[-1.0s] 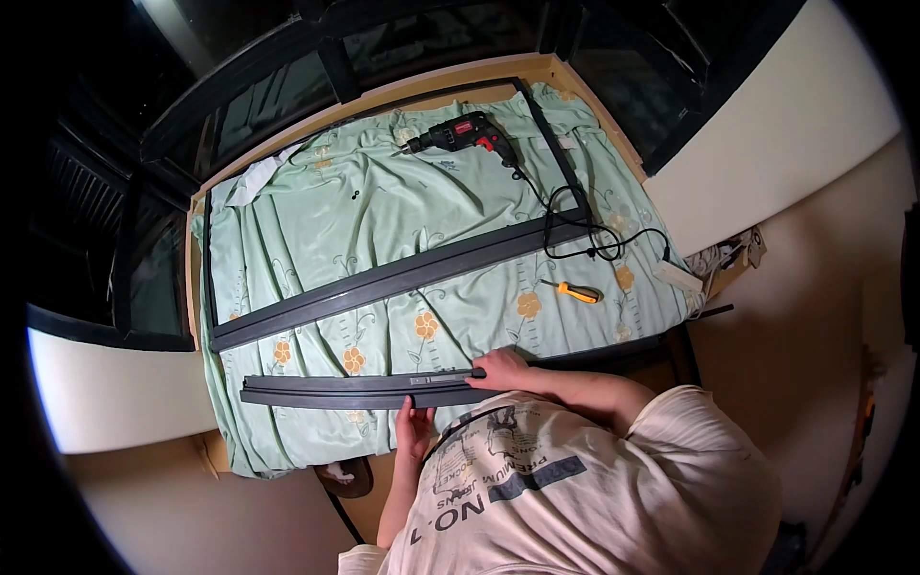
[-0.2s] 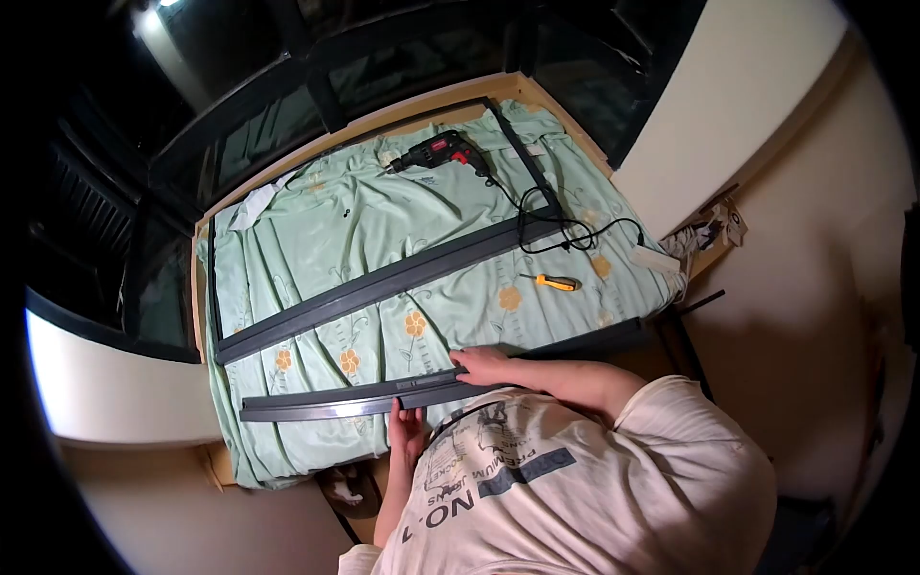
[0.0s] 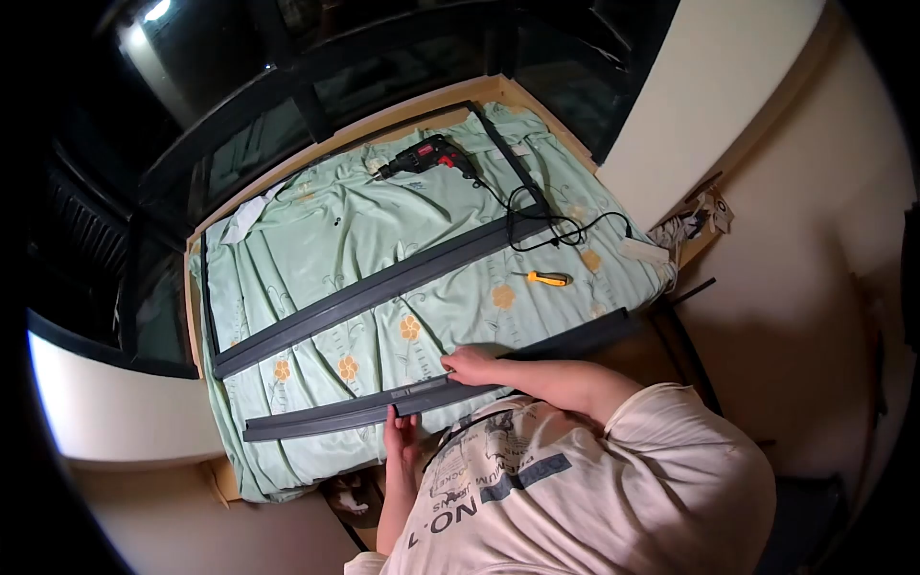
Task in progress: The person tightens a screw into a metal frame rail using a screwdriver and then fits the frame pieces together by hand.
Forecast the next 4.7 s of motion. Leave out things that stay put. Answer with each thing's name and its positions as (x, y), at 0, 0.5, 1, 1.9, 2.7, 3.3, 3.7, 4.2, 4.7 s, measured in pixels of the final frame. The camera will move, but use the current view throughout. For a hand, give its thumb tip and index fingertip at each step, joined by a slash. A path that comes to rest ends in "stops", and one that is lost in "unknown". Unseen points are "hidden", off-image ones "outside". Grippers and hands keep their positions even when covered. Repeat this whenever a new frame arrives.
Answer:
black and red electric drill: (427, 155) (427, 155) (428, 156) (555, 141) (565, 171) stops
rectangular dark metal frame: (377, 289) (377, 289) (377, 289) (412, 302) (409, 304) (409, 294) (405, 282) (390, 280) (390, 280)
dark gray metal rail with end bracket: (430, 387) (437, 391) (444, 375) (468, 365) (468, 365) (468, 365) (468, 365) (462, 366) (440, 382)
long dark gray metal rail: (433, 400) (440, 401) (446, 385) (471, 375) (471, 375) (471, 375) (471, 375) (468, 377) (445, 392)
left hand: (387, 405)/(397, 403) (385, 404)/(397, 421) (399, 379)/(404, 399) (412, 270)/(426, 278) (410, 276)/(418, 281) (409, 273)/(418, 280) (413, 272)/(427, 285) (482, 381)/(477, 342) (484, 383)/(481, 357)
right hand: (451, 378)/(450, 367) (478, 241)/(482, 235) (449, 173)/(464, 160) (574, 153)/(568, 166) (579, 183)/(575, 191) (542, 214)/(550, 206) (532, 205)/(536, 191) (534, 294)/(531, 280) (550, 274)/(546, 266)

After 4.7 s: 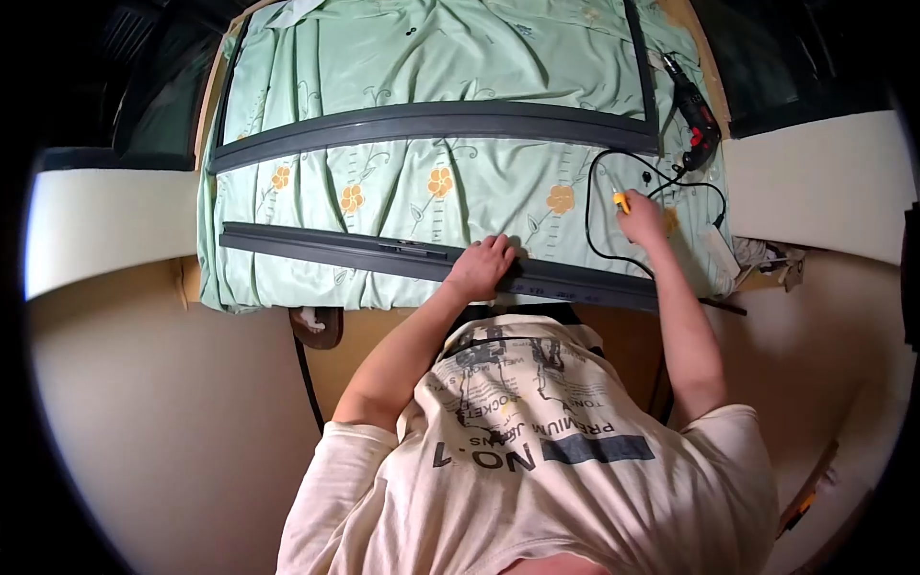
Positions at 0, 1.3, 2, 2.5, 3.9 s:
yellow and black screwdriver: (622, 203) (653, 316) (664, 331) (679, 338) (665, 331)
dark gray metal rail with end bracket: (446, 256) (499, 246) (508, 247) (517, 248) (429, 266)
long dark gray metal rail: (446, 272) (522, 280) (527, 292) (548, 300) (476, 277)
left hand: (491, 284)/(503, 255) (492, 256)/(477, 241) (495, 263)/(474, 244) (495, 268)/(477, 246) (438, 289)/(442, 273)
right hand: (624, 210)/(625, 198) (652, 307)/(653, 307) (665, 324)/(664, 310) (678, 336)/(687, 313) (682, 308)/(669, 303)

